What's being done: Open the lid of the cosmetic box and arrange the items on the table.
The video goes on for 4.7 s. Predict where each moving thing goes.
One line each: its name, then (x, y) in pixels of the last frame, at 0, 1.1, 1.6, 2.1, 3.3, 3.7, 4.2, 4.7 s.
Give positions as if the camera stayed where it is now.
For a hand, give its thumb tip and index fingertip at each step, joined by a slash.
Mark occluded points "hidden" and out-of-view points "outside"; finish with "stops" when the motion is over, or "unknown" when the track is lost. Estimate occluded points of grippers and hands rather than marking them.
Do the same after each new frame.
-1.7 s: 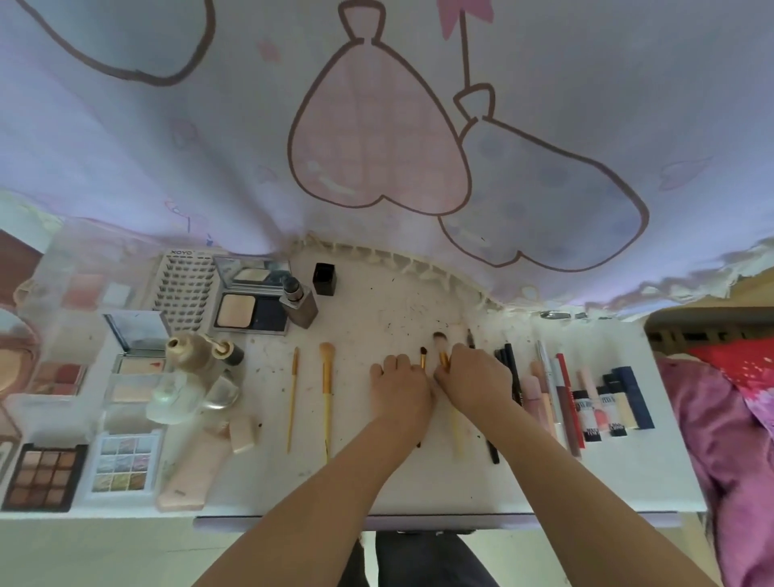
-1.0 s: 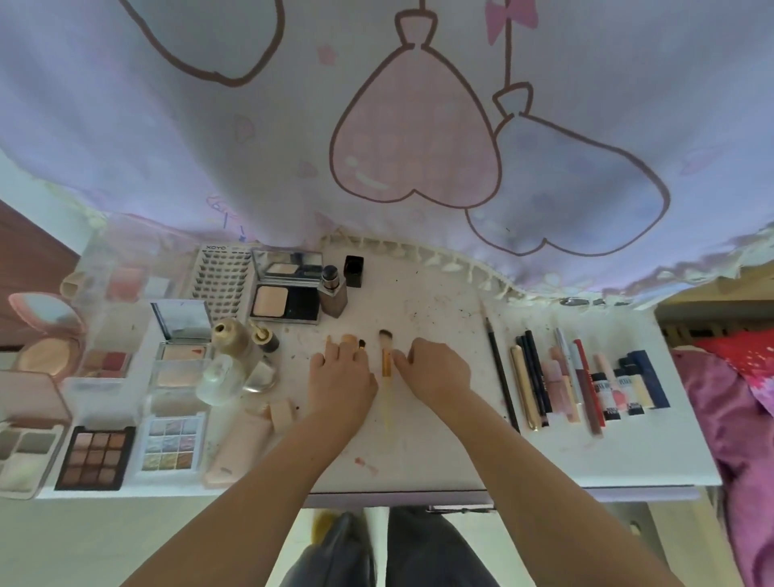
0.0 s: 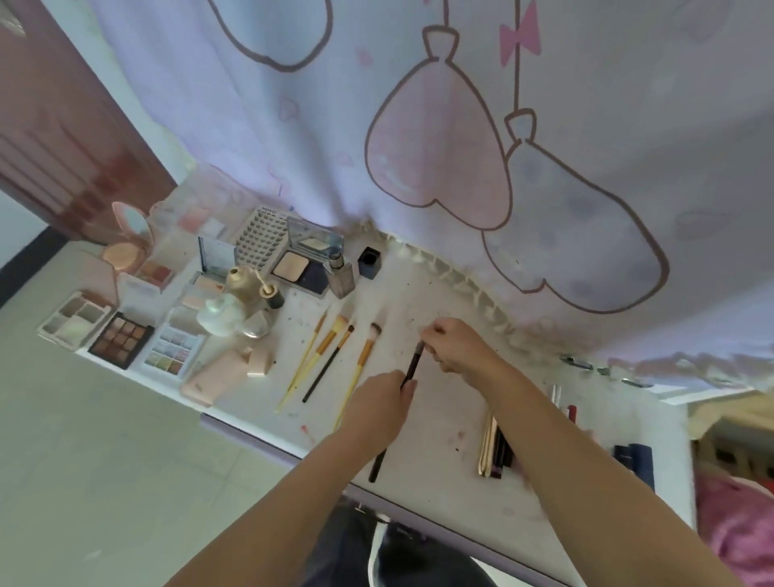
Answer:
long black makeup pencil: (399, 402) (373, 348) (343, 386) stops
small clear pencil cap: (423, 343) (394, 352) (384, 365) stops
gold mascara tube: (485, 454) (485, 454) (485, 454) (475, 418) (427, 366) (417, 372) (357, 346) (397, 293)
gold-capped mascara wand: (490, 420) (490, 420) (490, 420) (487, 394) (454, 360) (444, 365) (510, 345) (433, 315)
left hand: (413, 373)/(400, 398) (371, 356)/(358, 348) (439, 378)/(424, 374) (476, 414)/(463, 408) (428, 357)/(417, 386) (418, 361)/(403, 392) (357, 351)/(357, 377) (400, 301)/(401, 297)
right hand: (421, 327)/(427, 344) (396, 349)/(405, 356) (477, 352)/(469, 349) (483, 363)/(487, 381) (451, 335)/(453, 364) (449, 352)/(450, 366) (525, 351)/(516, 344) (435, 324)/(435, 329)

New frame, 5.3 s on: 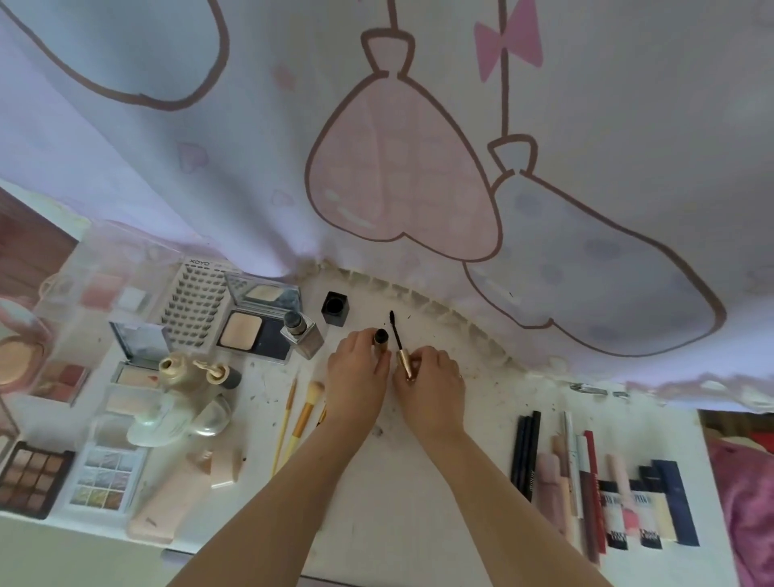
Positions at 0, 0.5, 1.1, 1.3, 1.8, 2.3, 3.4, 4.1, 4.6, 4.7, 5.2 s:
slim black eyeliner pen: (519, 451) (519, 451) (522, 468) (503, 494) (357, 555) (425, 466) (376, 433) (391, 479) stops
slim black eyeliner cap: hidden hidden (544, 458) (529, 487) (515, 424) (450, 418) (401, 440) stops
black brow pen: (523, 508) (523, 508) (523, 508) (523, 508) (523, 508) (523, 508) (523, 508) (537, 450) (507, 485) (481, 500) (422, 461)
black brow pen cap: hidden hidden hidden hidden hidden hidden hidden (557, 448) (536, 485) (518, 490) (475, 442)
left hand: (385, 348)/(379, 336) (434, 417)/(432, 411) (500, 447)/(487, 446) (478, 456)/(471, 459) (351, 509)/(360, 531) (421, 437)/(408, 451) (388, 422)/(369, 414) (521, 459)/(504, 454) (490, 452)/(479, 475) (468, 450)/(469, 482) (425, 425)/(409, 425)
right hand: (402, 357)/(413, 358) (513, 391)/(501, 389) (513, 399)/(516, 411) (492, 417)/(495, 440) (501, 368)/(500, 384) (457, 401)/(446, 398) (415, 402)/(423, 388) (547, 410)/(530, 411) (491, 399)/(490, 424) (468, 399)/(466, 427) (473, 406)/(460, 395)

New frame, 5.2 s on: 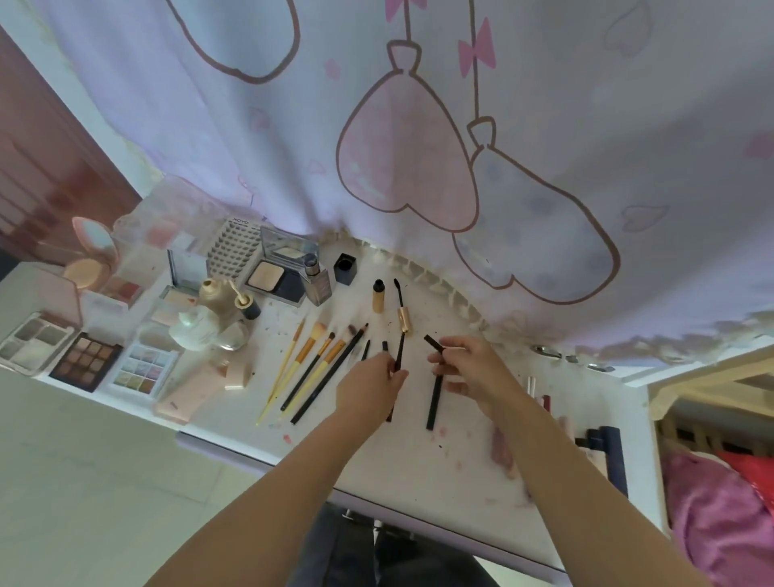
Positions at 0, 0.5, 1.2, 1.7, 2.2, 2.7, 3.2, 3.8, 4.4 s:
black brow pen: (395, 373) (388, 354) (380, 349) (380, 367) stops
black brow pen cap: (434, 344) (412, 347) (393, 371) (397, 364) stops
thick black eyeliner pen: (434, 399) (434, 399) (434, 399) (448, 383) (404, 407) (424, 377) (406, 366) (410, 383) (410, 383)
thick black eyeliner cap: (461, 368) (461, 368) (461, 368) (453, 361) (489, 326) (458, 377) (421, 367) (416, 373) (416, 373)
pink lip tint bottle: (499, 449) (499, 449) (499, 449) (499, 449) (499, 449) (499, 449) (499, 449) (499, 449) (475, 398)
pink lip tint applicator cap: (506, 418) (506, 418) (506, 418) (506, 418) (506, 418) (506, 418) (506, 418) (506, 418) (490, 392)
left hand: (405, 363)/(392, 365) (391, 364)/(376, 356) (382, 353)/(371, 354) (443, 394)/(432, 390) (393, 409)/(391, 430) (420, 376)/(405, 384) (400, 379)/(384, 379) (492, 408)/(469, 406) (478, 408)/(461, 415)
right hand: (446, 351)/(437, 342) (420, 361)/(416, 355) (400, 345)/(412, 362) (446, 365)/(455, 379) (482, 315)/(482, 328) (457, 380)/(453, 373) (419, 371)/(425, 365) (516, 378)/(505, 379) (483, 364)/(502, 396)

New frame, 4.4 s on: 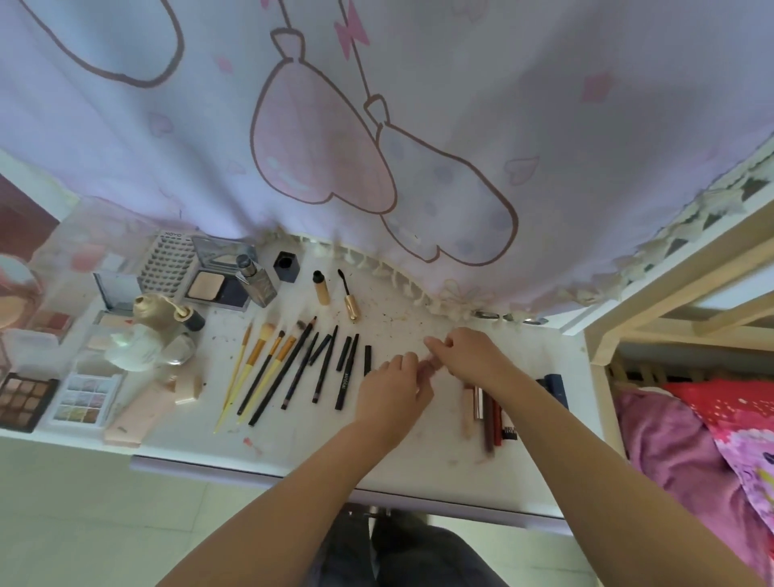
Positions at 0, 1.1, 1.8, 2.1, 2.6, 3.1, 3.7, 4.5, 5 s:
pink lip tint bottle: (424, 369) (412, 371) (374, 371) (363, 347) (394, 330) stops
pink lip tint applicator cap: (437, 361) (435, 368) (453, 354) (424, 354) (419, 334) stops
peach lip gloss tube: (468, 413) (468, 413) (468, 413) (468, 413) (468, 413) (468, 413) (438, 377) (405, 394) (393, 400)
lip gloss wand with mauve cap: (468, 374) (468, 374) (468, 374) (468, 374) (468, 374) (468, 374) (452, 370) (424, 388) (450, 383)
left hand: (426, 377)/(412, 387) (412, 372)/(411, 381) (369, 371)/(387, 371) (380, 359)/(379, 344) (398, 331)/(388, 321) (409, 367)/(403, 358) (434, 383)/(427, 391) (407, 394)/(407, 403) (393, 392)/(394, 406)
right hand: (426, 335)/(446, 362) (422, 341)/(418, 370) (452, 356)/(443, 350) (419, 351)/(416, 353) (412, 336)/(415, 331) (472, 347)/(455, 339) (448, 341)/(460, 362) (423, 382)/(420, 384) (460, 374)/(453, 375)

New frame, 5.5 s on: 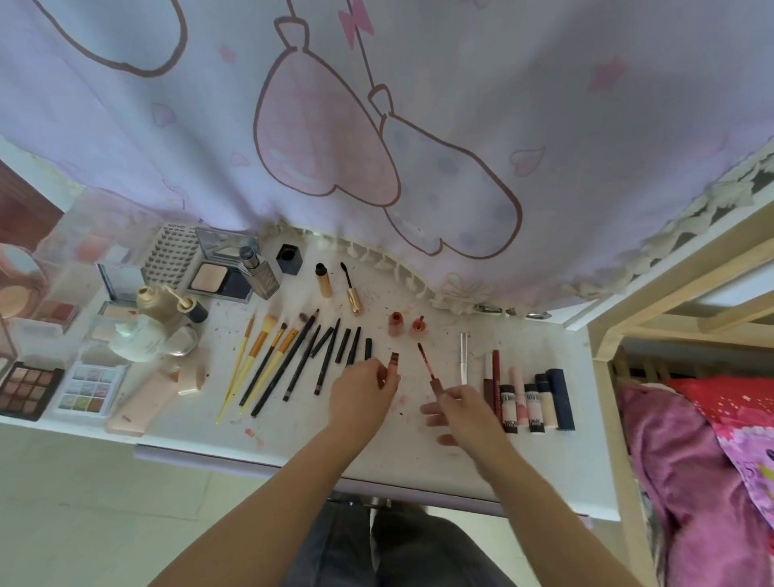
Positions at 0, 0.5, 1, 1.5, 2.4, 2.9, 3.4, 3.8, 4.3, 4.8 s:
peach lip gloss tube: (392, 368) (371, 367) (376, 369) (382, 372) stops
lip gloss wand with mauve cap: (434, 382) (396, 372) (412, 369) stops
silver mascara tube: (463, 373) (463, 373) (460, 372) (458, 371) (427, 385) (433, 419) (385, 389) (414, 352) stops
silver-capped mascara wand: (463, 345) (463, 345) (463, 345) (461, 340) (464, 374) (484, 405) (548, 379) (465, 362) (436, 345) (435, 344)
left hand: (395, 361)/(386, 377) (379, 367)/(360, 364) (408, 370)/(394, 375) (458, 378)/(443, 369) (428, 383)/(425, 402) (432, 404)/(421, 438) (389, 389)/(400, 398) (417, 362)/(418, 359) (413, 364)/(412, 351) (412, 382)/(404, 374)
right hand: (437, 393)/(434, 395) (400, 385)/(410, 387) (450, 353)/(455, 356) (454, 336)/(463, 345) (458, 370)/(450, 375) (484, 410)/(479, 407) (561, 407)/(527, 387) (452, 372)/(453, 365) (430, 352)/(432, 346) (460, 356)/(455, 341)

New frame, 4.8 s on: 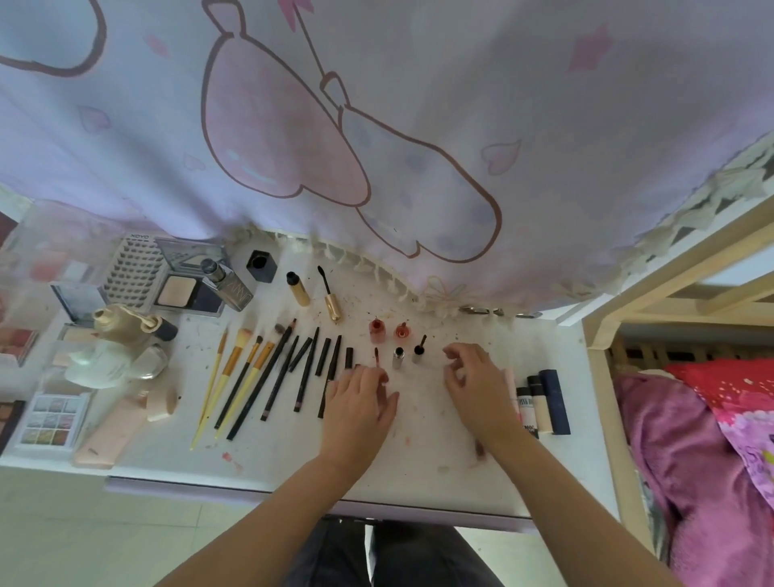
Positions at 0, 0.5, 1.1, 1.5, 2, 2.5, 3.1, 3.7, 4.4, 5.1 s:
dark red-brown lip gloss tube: (480, 449) (473, 389) (437, 410) (430, 444) (430, 457) (435, 447) (381, 410) (401, 390) (394, 391) (426, 396)
lip gloss wand with silver cap: (476, 369) (474, 367) (456, 389) (466, 424) (458, 433) (465, 425) (490, 413) (422, 383) (421, 386) (444, 409)
left hand: (397, 394)/(388, 386) (472, 384)/(455, 390) (437, 399)/(432, 411) (434, 427)/(430, 442) (431, 431)/(427, 463) (431, 424)/(425, 454) (382, 402)/(395, 392) (404, 395)/(403, 382) (402, 399)/(398, 387) (422, 404)/(400, 401)
right hand: (447, 362)/(442, 346) (480, 350)/(471, 342) (454, 366)/(452, 383) (453, 423)/(451, 417) (453, 422)/(451, 421) (450, 398)/(469, 429) (482, 411)/(470, 406) (419, 389)/(419, 376) (416, 394)/(414, 383) (434, 413)/(440, 396)

